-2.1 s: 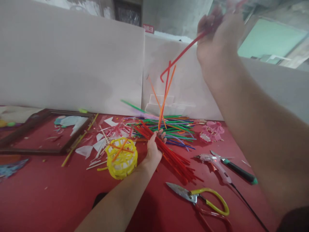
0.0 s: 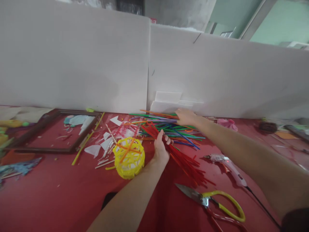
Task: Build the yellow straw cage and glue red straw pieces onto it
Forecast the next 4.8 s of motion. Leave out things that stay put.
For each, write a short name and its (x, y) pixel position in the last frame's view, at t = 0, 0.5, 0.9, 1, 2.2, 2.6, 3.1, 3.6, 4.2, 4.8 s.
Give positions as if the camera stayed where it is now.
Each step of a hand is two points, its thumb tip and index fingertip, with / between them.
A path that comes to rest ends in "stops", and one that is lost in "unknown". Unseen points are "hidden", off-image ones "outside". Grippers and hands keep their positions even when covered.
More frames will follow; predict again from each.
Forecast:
bundle of red pipe cleaners: (174, 152) (174, 152) (173, 151) (173, 151) (115, 154) (103, 227) (114, 210) (116, 205) (109, 208) (165, 187)
long orange pipe cleaner: hidden hidden hidden hidden hidden (181, 150) (185, 116) (177, 123) hidden hidden
short orange pipe cleaner: hidden hidden hidden hidden (160, 162) (160, 162) (160, 162) (161, 155) (162, 125) hidden
left hand: (163, 129)/(163, 135) (163, 129)/(164, 135) (163, 129)/(164, 134) (163, 129)/(164, 135) (102, 124)/(98, 159) (89, 194)/(82, 222) (106, 187)/(108, 202) (107, 181)/(109, 192) (102, 183)/(100, 194) (168, 154)/(164, 167)
right hand: (174, 120)/(172, 114) (163, 115)/(162, 115) (169, 115)/(169, 113) (171, 116)/(171, 113) unknown

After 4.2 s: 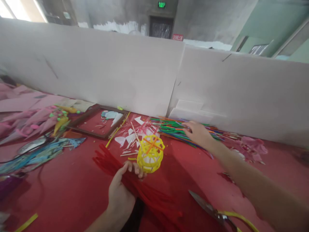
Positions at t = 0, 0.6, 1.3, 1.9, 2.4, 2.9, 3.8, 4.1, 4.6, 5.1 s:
bundle of red pipe cleaners: (135, 184) (184, 180) (172, 193) (169, 197) (173, 199) (176, 196) (174, 196) (175, 197) (174, 198) (172, 196)
left hand: (131, 164)/(129, 172) (193, 151)/(186, 162) (177, 162)/(176, 167) (176, 162)/(177, 168) (187, 175)/(183, 179) (186, 176)/(186, 184) (183, 175)/(184, 175) (184, 178)/(185, 176) (185, 176)/(185, 175) (187, 178)/(183, 173)
right hand: (185, 130)/(182, 128) (180, 197)/(178, 212) outside/(166, 230) outside (186, 161)/(185, 173) (186, 170)/(185, 177) (184, 170)/(183, 177) (183, 173)/(181, 173) (185, 172)/(184, 175) (185, 170)/(187, 180)

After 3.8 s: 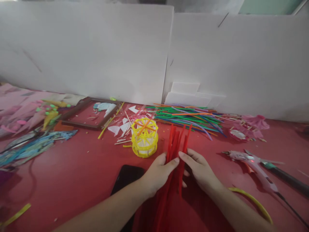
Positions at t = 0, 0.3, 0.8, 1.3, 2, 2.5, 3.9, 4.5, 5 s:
left hand: (178, 157)/(180, 158) (180, 160)/(180, 159) (180, 158)/(181, 158) (182, 159)/(179, 156) (180, 159)/(179, 157) (180, 158)/(179, 159) (181, 158)/(182, 156) (187, 164)/(182, 161) (183, 161)/(179, 160)
right hand: (179, 152)/(179, 160) (178, 155)/(177, 156) (180, 154)/(179, 157) (180, 152)/(183, 163) (180, 153)/(183, 164) (181, 150)/(184, 160) (180, 152)/(179, 151) (178, 155)/(177, 155) (185, 146)/(184, 151)

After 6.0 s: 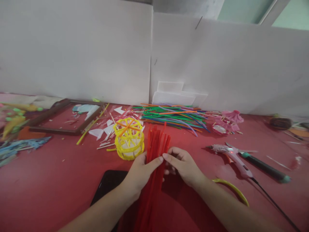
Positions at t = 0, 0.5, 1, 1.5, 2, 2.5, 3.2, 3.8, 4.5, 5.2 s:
bundle of red pipe cleaners: (154, 180) (155, 180) (155, 180) (156, 180) (159, 182) (160, 183) (158, 181) (156, 180) (154, 180) (153, 179)
left hand: (163, 157)/(162, 156) (167, 160)/(166, 160) (167, 160)/(167, 160) (167, 159)/(167, 161) (168, 162)/(168, 166) (171, 164)/(169, 169) (168, 158)/(167, 162) (165, 160)/(168, 164) (166, 158)/(164, 166) (168, 156)/(165, 166)
right hand: (163, 154)/(167, 160) (166, 150)/(168, 156) (166, 150)/(169, 156) (165, 152)/(167, 160) (172, 144)/(174, 151) (171, 145)/(172, 152) (164, 153)/(163, 156) (166, 150)/(167, 156) (171, 147)/(170, 155) (167, 149)/(169, 155)

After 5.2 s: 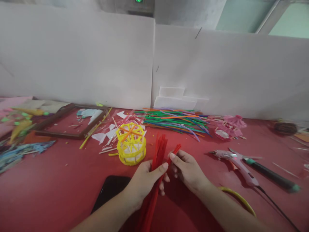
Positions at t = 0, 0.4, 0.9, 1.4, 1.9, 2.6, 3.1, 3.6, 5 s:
bundle of red pipe cleaners: (155, 186) (157, 185) (154, 187) (152, 192) (149, 190) (151, 191) (150, 191) (155, 189) (154, 207)
left hand: (170, 162)/(167, 172) (169, 163)/(167, 172) (167, 162)/(167, 170) (169, 163)/(167, 171) (166, 163)/(164, 170) (169, 163)/(165, 169) (169, 162)/(163, 166) (169, 176)/(173, 174) (173, 184)/(172, 183)
right hand: (170, 154)/(171, 161) (171, 152)/(170, 158) (173, 148)/(175, 153) (169, 151)/(171, 155) (166, 159)/(164, 158) (167, 157)/(169, 161) (172, 152)/(173, 156) (167, 156)/(166, 156) (244, 90)/(241, 110)

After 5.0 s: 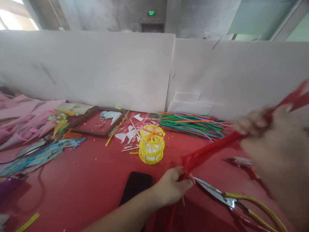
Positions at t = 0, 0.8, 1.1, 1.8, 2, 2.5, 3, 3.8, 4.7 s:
bundle of red pipe cleaners: (175, 203) (169, 191) (169, 194) (169, 195) (169, 201) (167, 200) (172, 194) (169, 194) (166, 197)
second bunch of red pipe cleaners: (246, 131) (186, 125) stops
left hand: (193, 183)/(192, 183) (182, 170)/(181, 160) (183, 160)/(180, 165) (181, 163)/(180, 168) (182, 163)/(184, 173) (179, 163)/(182, 169) (180, 165)/(181, 172) (180, 162)/(179, 168) (179, 160)/(175, 166)
right hand: (271, 96)/(268, 114) (185, 145)/(183, 143) (183, 154)/(183, 151) (185, 154)/(182, 149) (181, 159)/(180, 162) (183, 159)/(183, 154) (190, 151)/(190, 148) (183, 157)/(184, 162) (184, 157)/(181, 155)

